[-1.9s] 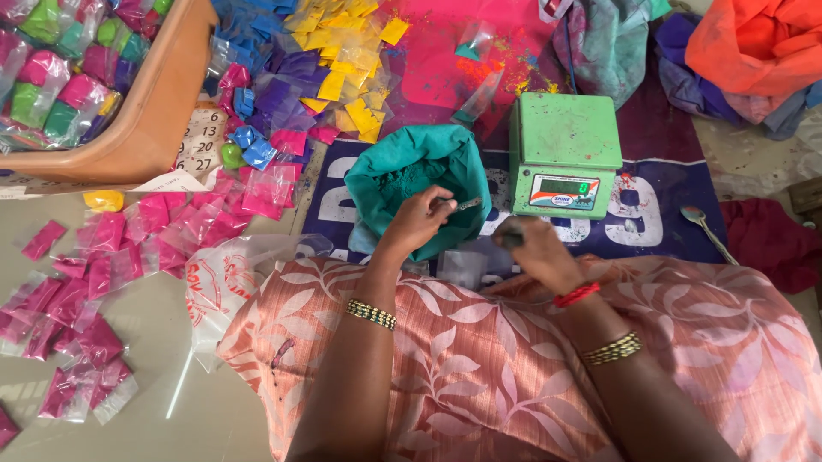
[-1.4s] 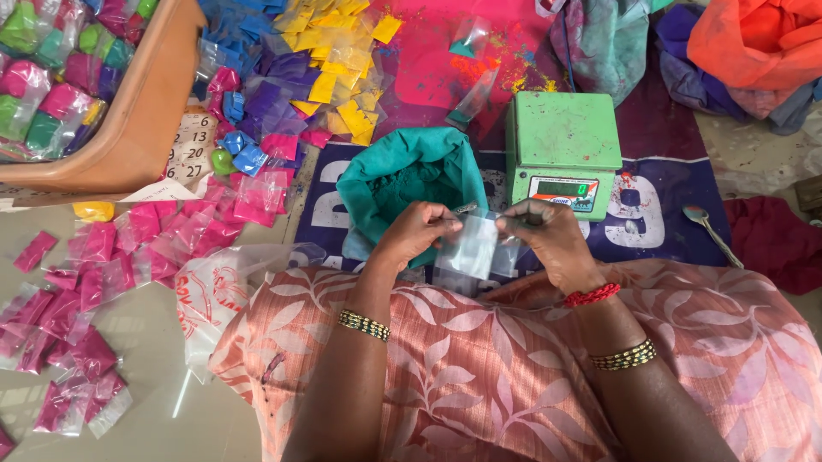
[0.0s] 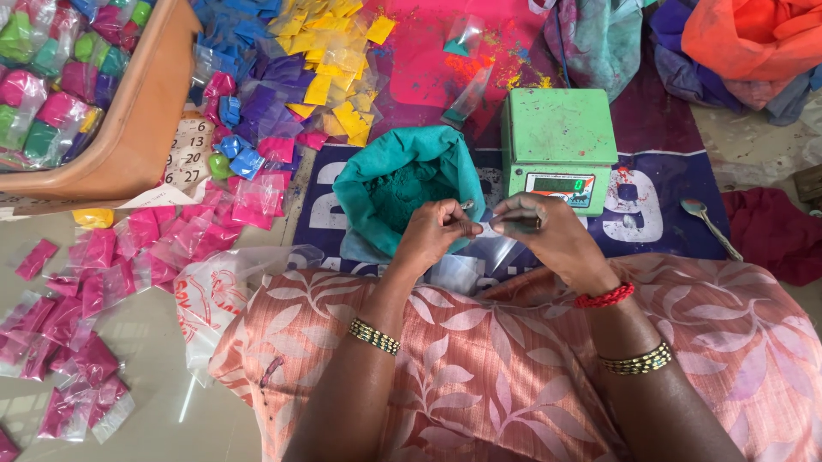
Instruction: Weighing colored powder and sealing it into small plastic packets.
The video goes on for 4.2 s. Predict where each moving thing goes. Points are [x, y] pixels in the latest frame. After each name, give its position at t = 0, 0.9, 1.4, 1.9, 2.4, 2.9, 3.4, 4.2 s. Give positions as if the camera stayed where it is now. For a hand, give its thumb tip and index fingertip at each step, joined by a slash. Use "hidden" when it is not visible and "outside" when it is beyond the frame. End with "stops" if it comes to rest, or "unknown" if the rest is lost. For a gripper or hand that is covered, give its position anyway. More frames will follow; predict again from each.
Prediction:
small clear plastic packet: [489, 239] [495, 234] [477, 220] [475, 199] [477, 218] [484, 240] [482, 236] [485, 230]
left hand: [481, 229]/[468, 231] [493, 227]/[475, 201] [465, 202]/[470, 208] [452, 198]/[456, 203] [461, 217]/[462, 223] [480, 235]/[466, 231] [466, 223]/[467, 221] [475, 215]/[471, 210]
right hand: [496, 230]/[494, 218] [500, 239]/[512, 224] [494, 228]/[495, 206] [499, 222]/[503, 212] [497, 223]/[503, 190] [501, 229]/[495, 220] [499, 239]/[494, 227] [497, 232]/[498, 219]

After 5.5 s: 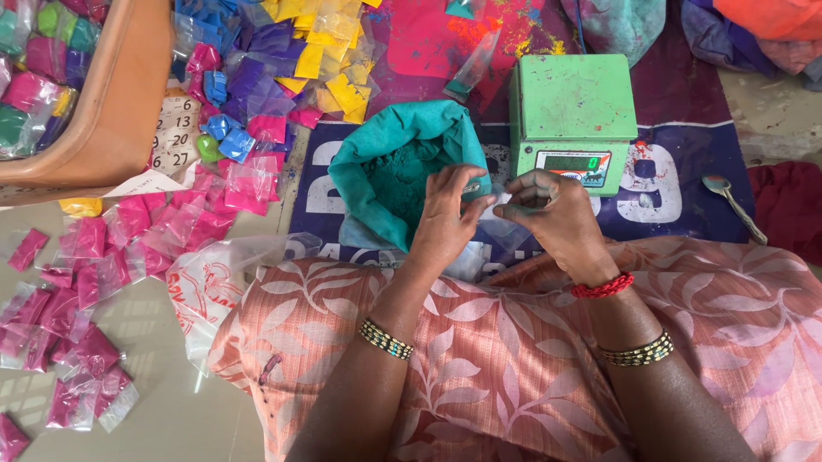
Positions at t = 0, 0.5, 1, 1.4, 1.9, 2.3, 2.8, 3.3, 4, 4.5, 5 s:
small clear plastic packet: [498, 205] [482, 209] [500, 201] [505, 205] [505, 213] [502, 211] [428, 150] [387, 134] [385, 140] stops
metal spoon: [467, 189] [467, 189] [467, 189] [467, 189] [467, 189] [467, 189] [467, 189] [401, 198] [412, 184] [446, 171] [454, 166]
left hand: [491, 201]/[486, 174] [472, 193]/[468, 189] [492, 213]/[491, 191] [502, 214]/[501, 187] [512, 235]/[504, 180] [509, 230]/[493, 184] [454, 169]/[413, 138] [423, 152]/[375, 124] [421, 154]/[373, 125] [421, 161]/[379, 131] [421, 162]/[379, 133]
right hand: [499, 212]/[507, 197] [494, 214]/[496, 201] [501, 217]/[490, 201] [512, 216]/[510, 200] [505, 222]/[492, 198] [503, 216]/[505, 193] [501, 184]/[498, 170] [470, 188]/[463, 180] [462, 169]/[460, 165] [494, 158]/[491, 151] [501, 155]/[498, 151]

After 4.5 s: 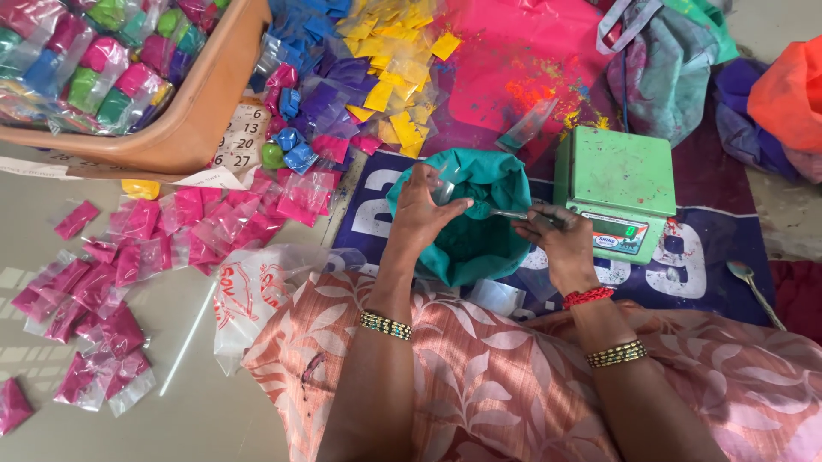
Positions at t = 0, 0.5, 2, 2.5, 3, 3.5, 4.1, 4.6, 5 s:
small clear plastic packet: [444, 182] [442, 185] [483, 203] [492, 210] [491, 196] [492, 193] [486, 174] [519, 170] [597, 166]
metal spoon: [516, 216] [518, 213] [542, 190] [541, 199] [521, 219] [507, 233] stops
left hand: [470, 206]/[436, 174] [469, 207]/[434, 175] [500, 231]/[473, 181] [497, 234]/[481, 187] [508, 221]/[475, 183] [510, 215]/[487, 177] [500, 210]/[465, 150] [468, 190]/[468, 169] [473, 216]/[472, 200]
right hand: [532, 214]/[529, 208] [540, 213]/[536, 209] [581, 189]/[574, 188] [573, 194]/[566, 192] [569, 201]/[562, 189] [538, 220]/[536, 206] [510, 184]/[507, 173] [540, 188]/[544, 179] [618, 174]/[613, 170]

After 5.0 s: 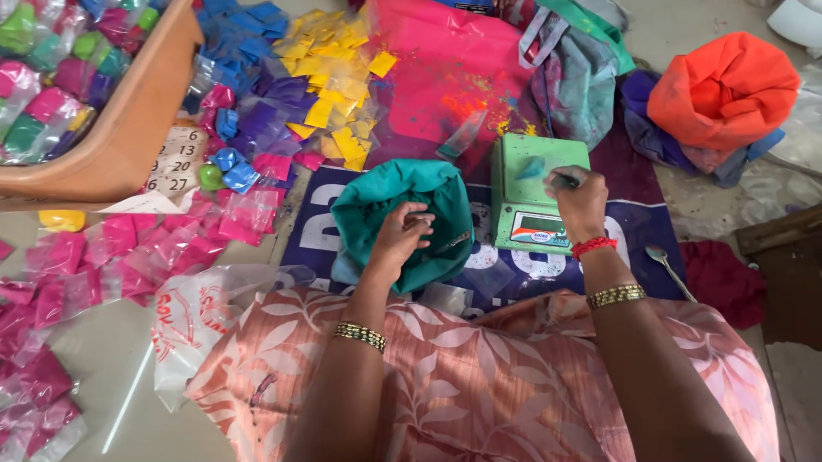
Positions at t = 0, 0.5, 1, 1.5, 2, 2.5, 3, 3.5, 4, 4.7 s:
small clear plastic packet: hidden hidden hidden [463, 273] [487, 242] [490, 245] [499, 251] [493, 242] [496, 251] [493, 240]
left hand: [429, 224]/[427, 209] [429, 232]/[424, 218] [427, 238]/[421, 223] [444, 234]/[441, 228] [469, 250]/[466, 256] [473, 258]/[457, 256] [485, 260]/[480, 244] [471, 245]/[472, 248] [480, 250]/[479, 243] [480, 245]/[474, 250]
right hand: [554, 176]/[549, 173] [496, 302]/[496, 292] [465, 296]/[466, 277] [483, 268]/[479, 266] [509, 241]/[506, 234] [519, 252]/[515, 248] [519, 248]/[525, 238] [514, 244]/[516, 237] [512, 254]/[520, 241] [515, 244]/[517, 234]

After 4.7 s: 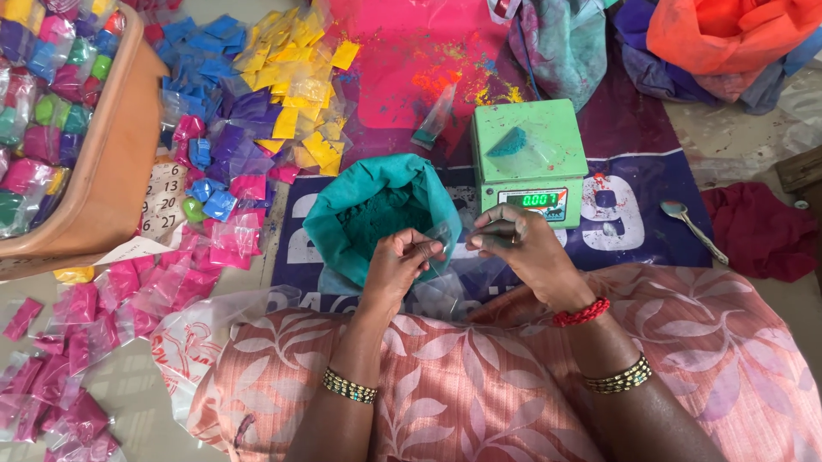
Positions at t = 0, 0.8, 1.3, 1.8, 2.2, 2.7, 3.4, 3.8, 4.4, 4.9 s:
small clear plastic packet: [452, 239] [458, 244] [446, 236] [453, 247] [457, 259] [459, 254] [460, 248] [457, 252] [461, 250] [444, 226]
left hand: [441, 245]/[436, 251] [444, 244]/[442, 252] [434, 232]/[424, 245] [442, 249]/[446, 251] [445, 257]/[441, 259] [456, 260]/[441, 262] [437, 246]/[442, 252] [438, 251]/[441, 253] [459, 264]/[448, 265] [438, 231]/[433, 238]
right hand: [473, 242]/[477, 228] [477, 242]/[493, 229] [474, 244]/[472, 232] [470, 253]/[469, 244] [469, 265]/[465, 255] [468, 261]/[465, 249] [471, 257]/[465, 241] [471, 264]/[466, 252] [472, 245]/[467, 239] [474, 243]/[474, 230]

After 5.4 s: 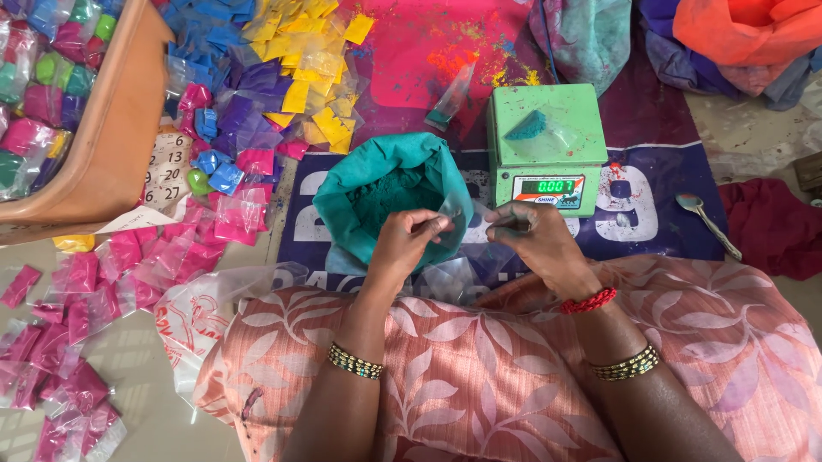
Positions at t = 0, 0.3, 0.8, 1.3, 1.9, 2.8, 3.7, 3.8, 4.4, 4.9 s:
metal spoon: [453, 213] [453, 213] [453, 213] [435, 215] [404, 206] [465, 183] [609, 135] [602, 129] [627, 146] [524, 260]
small clear plastic packet: [465, 218] [471, 227] [480, 233] hidden hidden hidden hidden hidden hidden hidden
left hand: [446, 219]/[451, 222] [449, 227]/[449, 230] [469, 240]/[459, 238] [473, 288]/[475, 281] [475, 292]/[484, 284] [478, 307]/[474, 286] stops
right hand: [490, 235]/[487, 224] [497, 236]/[495, 226] [511, 229]/[498, 213] [458, 213]/[445, 205] [443, 195]/[436, 186] [516, 179]/[506, 175] [636, 143]/[629, 138] [632, 144]/[624, 134] [657, 165]/[656, 145] [574, 222]/[570, 207]

